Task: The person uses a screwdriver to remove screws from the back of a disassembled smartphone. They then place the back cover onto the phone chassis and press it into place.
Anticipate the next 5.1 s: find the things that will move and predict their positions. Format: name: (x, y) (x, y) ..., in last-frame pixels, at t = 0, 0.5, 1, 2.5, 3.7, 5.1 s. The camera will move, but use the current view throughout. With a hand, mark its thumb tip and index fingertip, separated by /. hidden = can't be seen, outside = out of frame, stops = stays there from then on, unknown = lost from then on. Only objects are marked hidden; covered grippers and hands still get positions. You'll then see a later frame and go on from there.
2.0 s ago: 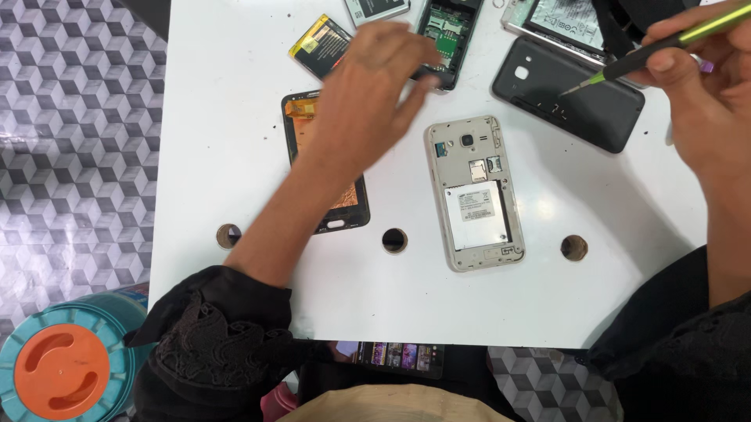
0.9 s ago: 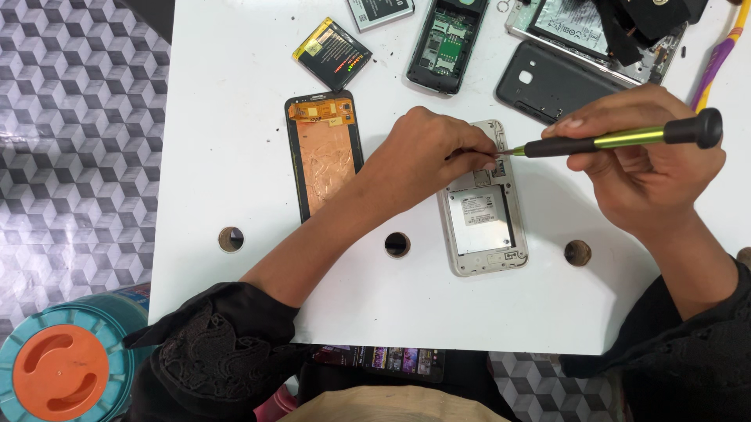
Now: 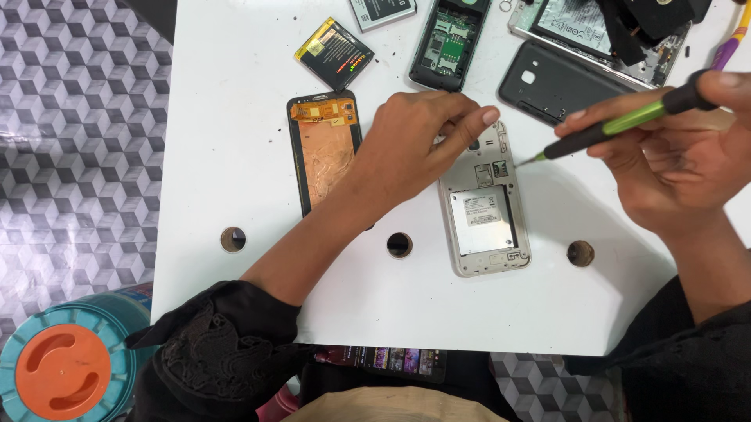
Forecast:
green and black screwdriver: (617, 125) (594, 161) (582, 160) (570, 177) (553, 189) (659, 60)
left hand: (495, 120)/(478, 122) (482, 148)/(472, 117) stops
right hand: (590, 138)/(604, 113) (580, 167)/(637, 114) (572, 172)/(621, 123) (569, 190)/(621, 149) (549, 210)/(571, 173) (628, 86)/(681, 49)

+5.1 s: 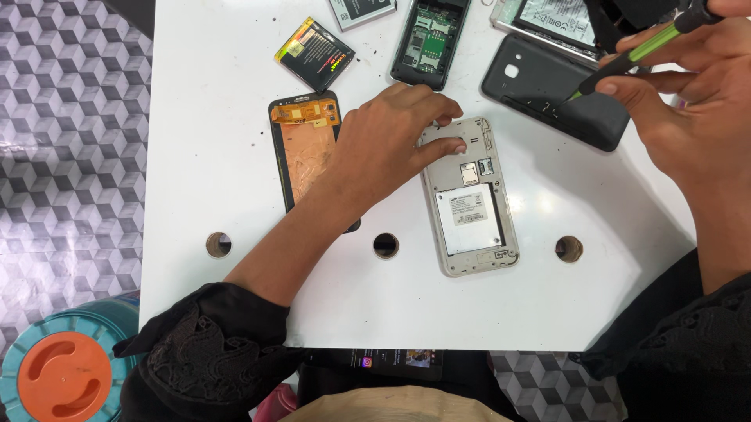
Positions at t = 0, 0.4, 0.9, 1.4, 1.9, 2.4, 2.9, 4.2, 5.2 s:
green and black screwdriver: (643, 52) (659, 50) (631, 85) (631, 90) (630, 119) (621, 147) (609, 133) (532, 124) (512, 110)
left hand: (464, 147)/(452, 118) (464, 145)/(455, 118) (495, 189)/(511, 155) (492, 185)/(489, 170) (497, 182)/(493, 171) (495, 183)/(491, 170) (482, 129)/(478, 127) (460, 98)/(448, 112) (464, 107)/(443, 122)
right hand: (613, 79)/(664, 40) (623, 81)/(646, 56) (583, 107)/(615, 79) (585, 112)/(618, 79) (579, 132)/(612, 99) (567, 152)/(597, 126) (564, 141)/(595, 114) (500, 154)/(588, 96) (493, 160)/(566, 103)

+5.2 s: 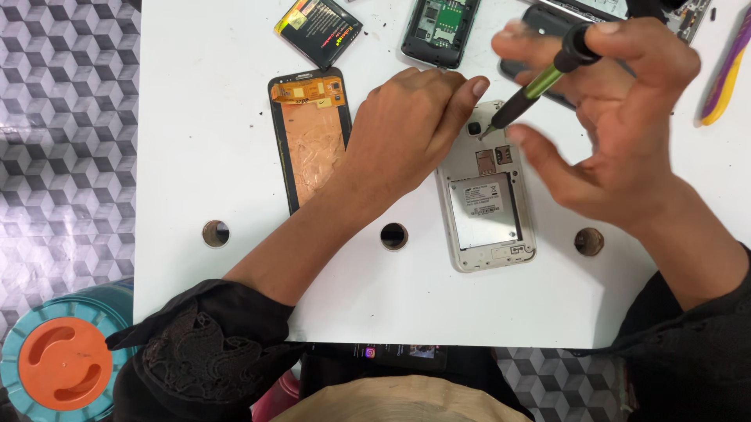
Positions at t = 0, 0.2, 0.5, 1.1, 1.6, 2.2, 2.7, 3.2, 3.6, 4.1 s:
green and black screwdriver: (537, 87) (546, 103) (551, 93) (573, 95) (629, 45) (619, 38) (645, 39) (649, 49) (645, 64) (645, 87)
left hand: (482, 83)/(458, 101) (480, 81)/(450, 108) (480, 80)/(455, 103) (477, 75)/(459, 91) (478, 80)/(454, 101) (483, 82)/(459, 100) (510, 141)/(518, 91) (513, 138)/(506, 129) (506, 132)/(509, 120) (509, 138)/(501, 128)
right hand: (512, 143)/(602, 78) (503, 141)/(598, 70) (516, 124)/(609, 54) (518, 128)/(604, 44) (596, 84)/(657, 26) (603, 77)/(627, 48) (630, 58)/(641, 46) (607, 77)/(629, 54) (591, 89)/(621, 58) (590, 110)/(622, 76)

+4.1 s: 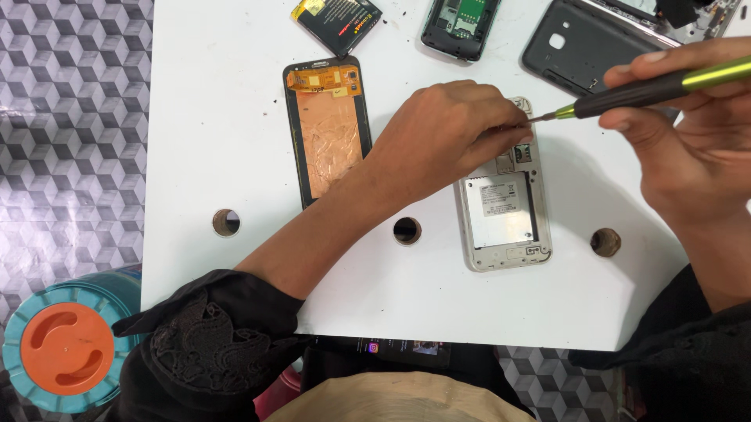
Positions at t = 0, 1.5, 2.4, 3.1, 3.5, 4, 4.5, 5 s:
green and black screwdriver: (667, 87) (663, 114) (658, 135) (650, 72) (630, 97) (594, 159) (561, 171) (522, 172)
left hand: (523, 136)/(515, 126) (526, 142)/(522, 125) (526, 152)/(529, 123) (491, 98)/(479, 90) (492, 107)/(483, 104) stops
right hand: (608, 109)/(644, 75) (599, 120)/(634, 97) (593, 139)/(632, 112) (588, 89)/(630, 61) (568, 114)/(600, 84) (539, 174)/(579, 133) (515, 193)/(540, 152) (500, 196)/(545, 133)

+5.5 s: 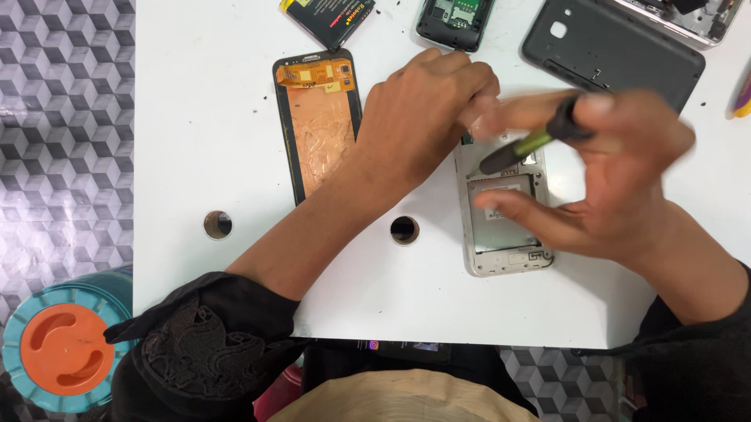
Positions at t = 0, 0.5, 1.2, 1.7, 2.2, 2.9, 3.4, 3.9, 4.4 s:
green and black screwdriver: (528, 145) (522, 164) (532, 164) (522, 174) (513, 188) (493, 199) (493, 213) (495, 212) (501, 212)
left hand: (472, 109)/(479, 97) (489, 99)/(482, 94) (486, 98)/(479, 93) (498, 124)/(478, 95) (497, 125)/(477, 89) (425, 56)/(442, 26) (351, 321)/(352, 297) (370, 291)/(371, 261) (367, 375)/(372, 330)
right hand: (484, 197)/(561, 115) (480, 182)/(567, 130) (484, 189)/(579, 134) (483, 214)/(556, 146) (483, 202)/(523, 175) (470, 205)/(503, 185) (453, 229)/(509, 209) (457, 229)/(518, 209) (460, 230)/(525, 214)

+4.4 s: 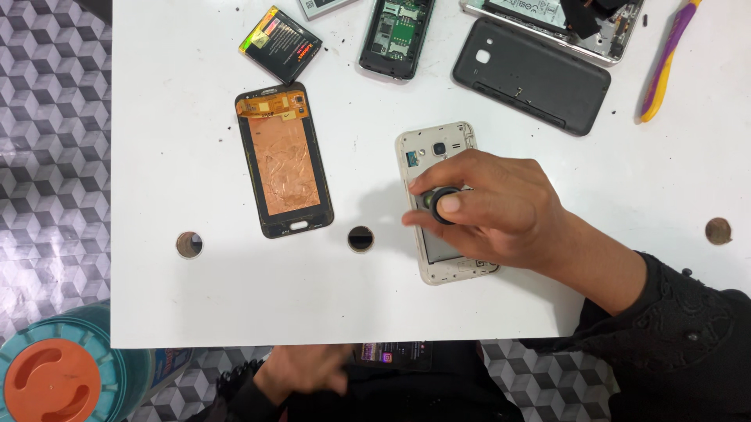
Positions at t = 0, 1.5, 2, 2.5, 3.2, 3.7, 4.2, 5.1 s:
green and black screwdriver: (432, 202) (607, 73) (582, 21) (581, 23) (586, 27) (593, 36) (574, 64) (570, 75)
left hand: (348, 383)/(352, 339) (374, 68)/(374, 56) (379, 71)/(370, 59) (386, 70)/(375, 58) (421, 86)/(407, 77) (432, 94)/(418, 72) (469, 140)/(471, 121) (413, 148)/(415, 133)
right hand: (408, 224)/(437, 195) (544, 93)/(592, 50) (555, 59)/outside (569, 65)/(617, 9) (570, 64)/(593, 44) (565, 75)/(592, 52) (541, 84)/(560, 73) (522, 96)/(552, 73)

